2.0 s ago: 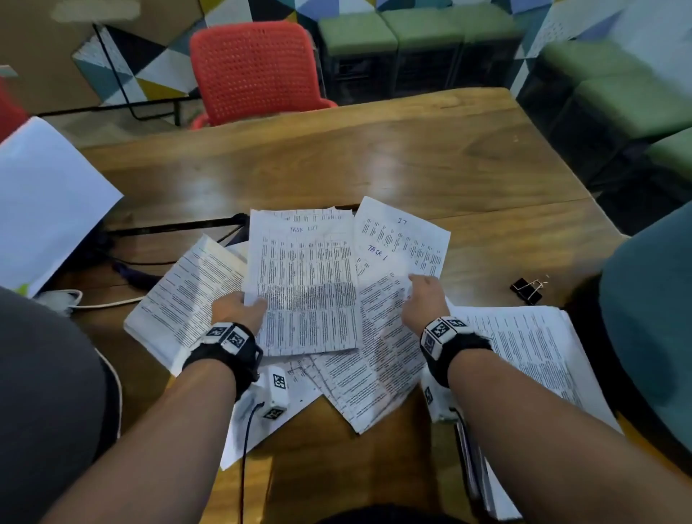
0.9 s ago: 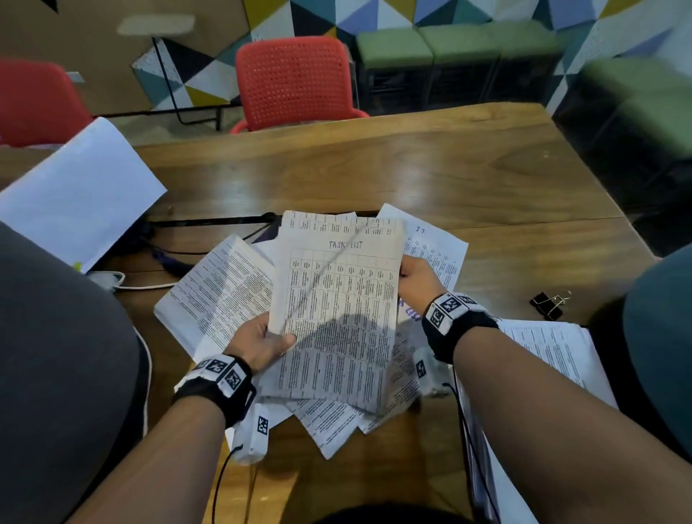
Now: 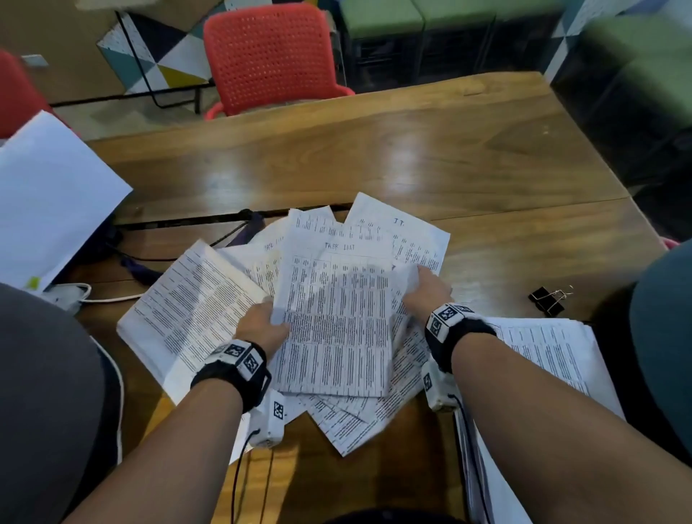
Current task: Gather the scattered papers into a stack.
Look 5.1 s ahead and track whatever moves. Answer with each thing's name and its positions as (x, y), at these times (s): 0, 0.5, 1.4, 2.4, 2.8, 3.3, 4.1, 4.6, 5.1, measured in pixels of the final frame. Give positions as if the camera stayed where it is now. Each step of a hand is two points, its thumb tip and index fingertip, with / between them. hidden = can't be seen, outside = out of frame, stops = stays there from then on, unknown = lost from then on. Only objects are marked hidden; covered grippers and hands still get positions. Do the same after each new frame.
thick stack of printed papers: (546, 373) (546, 373) (546, 373) (546, 373) (546, 373) (546, 373) (546, 373) (513, 437) (545, 385)
bunch of printed task list sheets: (335, 308) (339, 297) (256, 237) (279, 247) (271, 195) (298, 244) (489, 380) (520, 427) hidden
printed sheet headed I.T: (373, 411) (373, 411) (380, 304) (289, 262) (282, 208) (300, 247) (483, 371) (507, 411) (545, 385)
loose printed sheet: (189, 313) (189, 313) (189, 313) (189, 313) (189, 313) (189, 313) (189, 313) (189, 313) (189, 342)
left hand: (290, 327)/(282, 312) (295, 299)/(289, 292) (191, 247)/(192, 212) (227, 269)/(220, 253) (234, 258)/(205, 228) (250, 280)/(241, 253) (441, 382)/(453, 367) (459, 403)/(468, 395) (262, 356)/(230, 336)
right hand: (412, 294)/(413, 274) (397, 266)/(398, 254) (448, 267)/(437, 265) (362, 241)/(405, 201) (361, 231)/(369, 201) (357, 247)/(356, 231) (562, 376)/(555, 368) (578, 406)/(583, 388) (433, 325)/(428, 306)

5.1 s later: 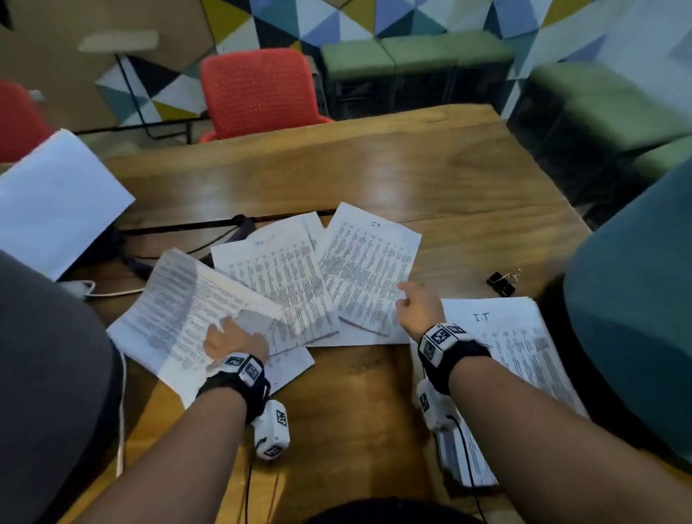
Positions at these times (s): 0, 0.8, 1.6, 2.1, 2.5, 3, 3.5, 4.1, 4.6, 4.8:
printed sheet headed I.T: (365, 267) (349, 245) (320, 237) (281, 239) (272, 292) (289, 291) (298, 297) (276, 334) (302, 336) (300, 337)
loose printed sheet: (189, 319) (218, 294) (250, 287) (250, 299) (200, 287) (207, 273) (221, 284) hidden hidden hidden
left hand: (253, 335)/(224, 320) (185, 357)/(176, 332) (229, 330)/(222, 309) (229, 324)/(221, 324) (237, 328)/(224, 329) (248, 311)/(241, 313) (243, 329)/(227, 326) (233, 347)/(217, 340) (248, 337)/(234, 326) (241, 338)/(227, 317)
right hand: (401, 300)/(398, 286) (390, 267)/(388, 259) (378, 233)/(371, 227) (347, 221)/(343, 215) (335, 281)/(330, 280) (346, 289)/(342, 295) (345, 296)/(339, 292) (315, 318)/(323, 328) (378, 297)/(391, 264) (372, 309)/(367, 281)

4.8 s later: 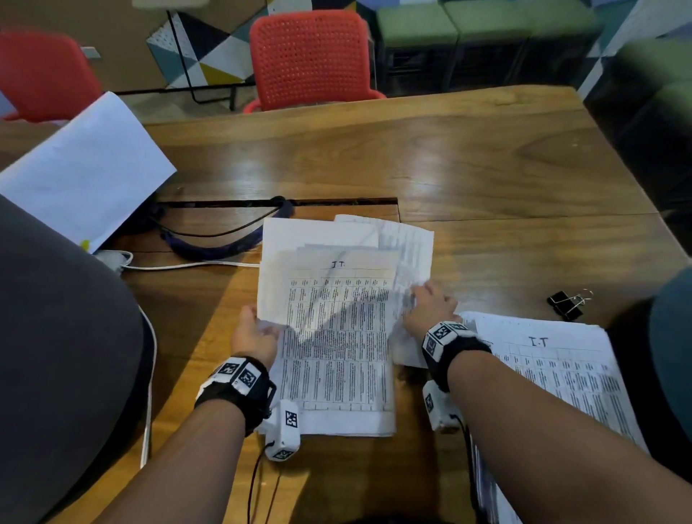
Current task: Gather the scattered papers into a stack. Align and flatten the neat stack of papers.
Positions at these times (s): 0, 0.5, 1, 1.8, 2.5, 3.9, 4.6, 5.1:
thick stack of printed papers: (557, 394) (557, 394) (557, 394) (557, 394) (557, 394) (501, 410) (406, 261) (392, 310)
printed sheet headed I.T: (335, 340) (354, 339) (341, 270) (333, 300) (375, 296) (509, 415) hidden hidden
left hand: (274, 331)/(261, 307) (302, 322)/(296, 314) (274, 279)/(253, 224) (275, 277)/(261, 254) (331, 308)/(322, 292) (474, 401)/(449, 387) (346, 278)/(331, 255) (354, 296)/(332, 261)
right hand: (414, 316)/(411, 285) (391, 328)/(386, 303) (391, 286)/(416, 240) (391, 282)/(402, 233) (449, 306)/(445, 285) (580, 410)/(576, 401) (491, 292)/(511, 243) (470, 275)/(466, 204)

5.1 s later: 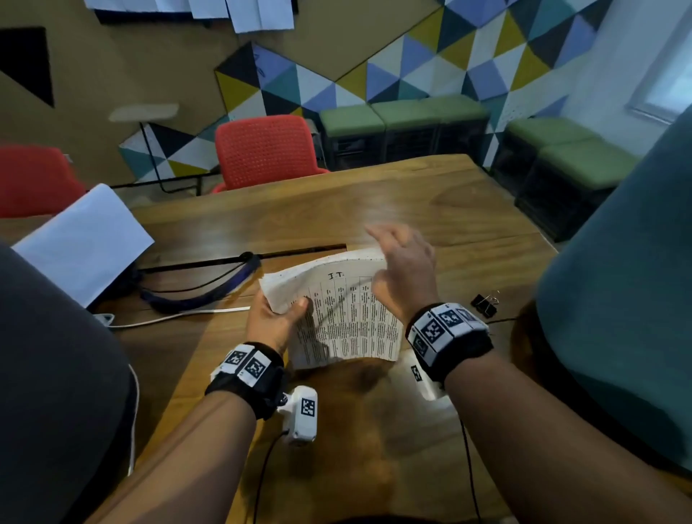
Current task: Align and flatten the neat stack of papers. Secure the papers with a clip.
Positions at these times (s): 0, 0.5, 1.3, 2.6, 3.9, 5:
thick stack of printed papers: (337, 308) (340, 311) (334, 308) (331, 292) (350, 303) (381, 376)
left hand: (307, 301)/(288, 276) (302, 305)/(256, 283) (287, 339)/(263, 319) (296, 297)/(272, 275) (313, 316)/(304, 303) (340, 368)/(333, 333)
right hand: (382, 270)/(368, 222) (358, 262)/(348, 260) (394, 311)/(397, 280) (362, 270)/(376, 238) (393, 287)/(392, 274) (424, 337)/(423, 332)

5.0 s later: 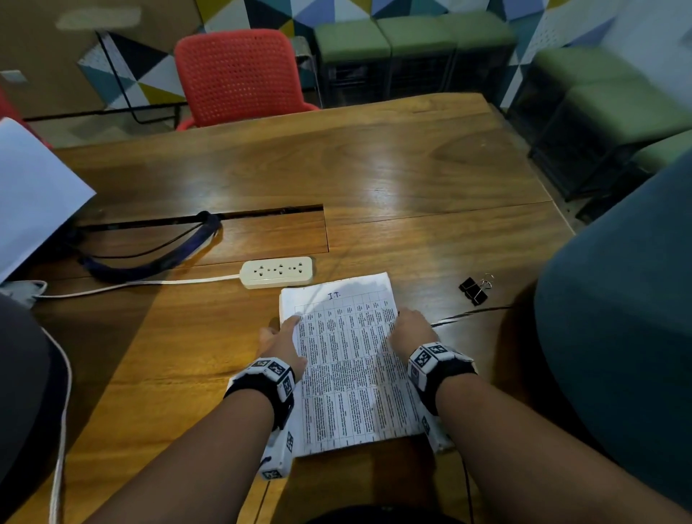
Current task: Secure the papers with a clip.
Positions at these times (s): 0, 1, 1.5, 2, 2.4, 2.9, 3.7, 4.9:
black binder clip: (474, 291) (402, 271) (329, 333) (329, 330) (333, 329) (341, 329) (318, 294) (310, 281)
left hand: (302, 357)/(297, 316) (300, 359)/(296, 314) (304, 359)/(282, 316) (301, 306)/(286, 292) (300, 304)/(286, 275) (301, 303)/(290, 278) (301, 300)/(292, 281) (308, 300)/(298, 284)
right hand: (400, 325)/(400, 318) (413, 252)/(410, 261) (327, 312)/(335, 325) (326, 306)/(323, 323) (325, 313)/(331, 309) (332, 304)/(325, 312) (309, 281)/(317, 265) (309, 265)/(304, 256)

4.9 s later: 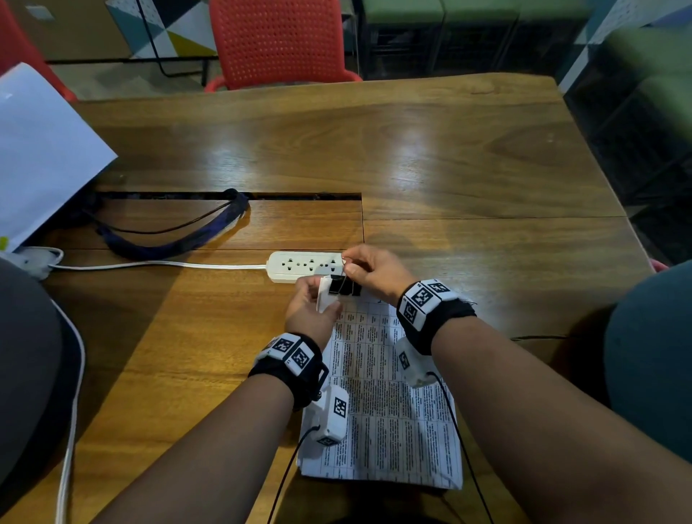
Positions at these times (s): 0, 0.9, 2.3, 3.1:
black binder clip: (344, 285) (368, 288) (392, 271) (392, 271)
thick stack of printed papers: (376, 387) (387, 399) (424, 344) (467, 366)
left hand: (339, 306)/(332, 289) (351, 293)/(354, 293) (372, 374)/(375, 312) (442, 433)/(432, 359)
right hand: (346, 268)/(340, 256) (368, 298)/(362, 247) (487, 363)/(486, 324) (515, 411)/(526, 367)

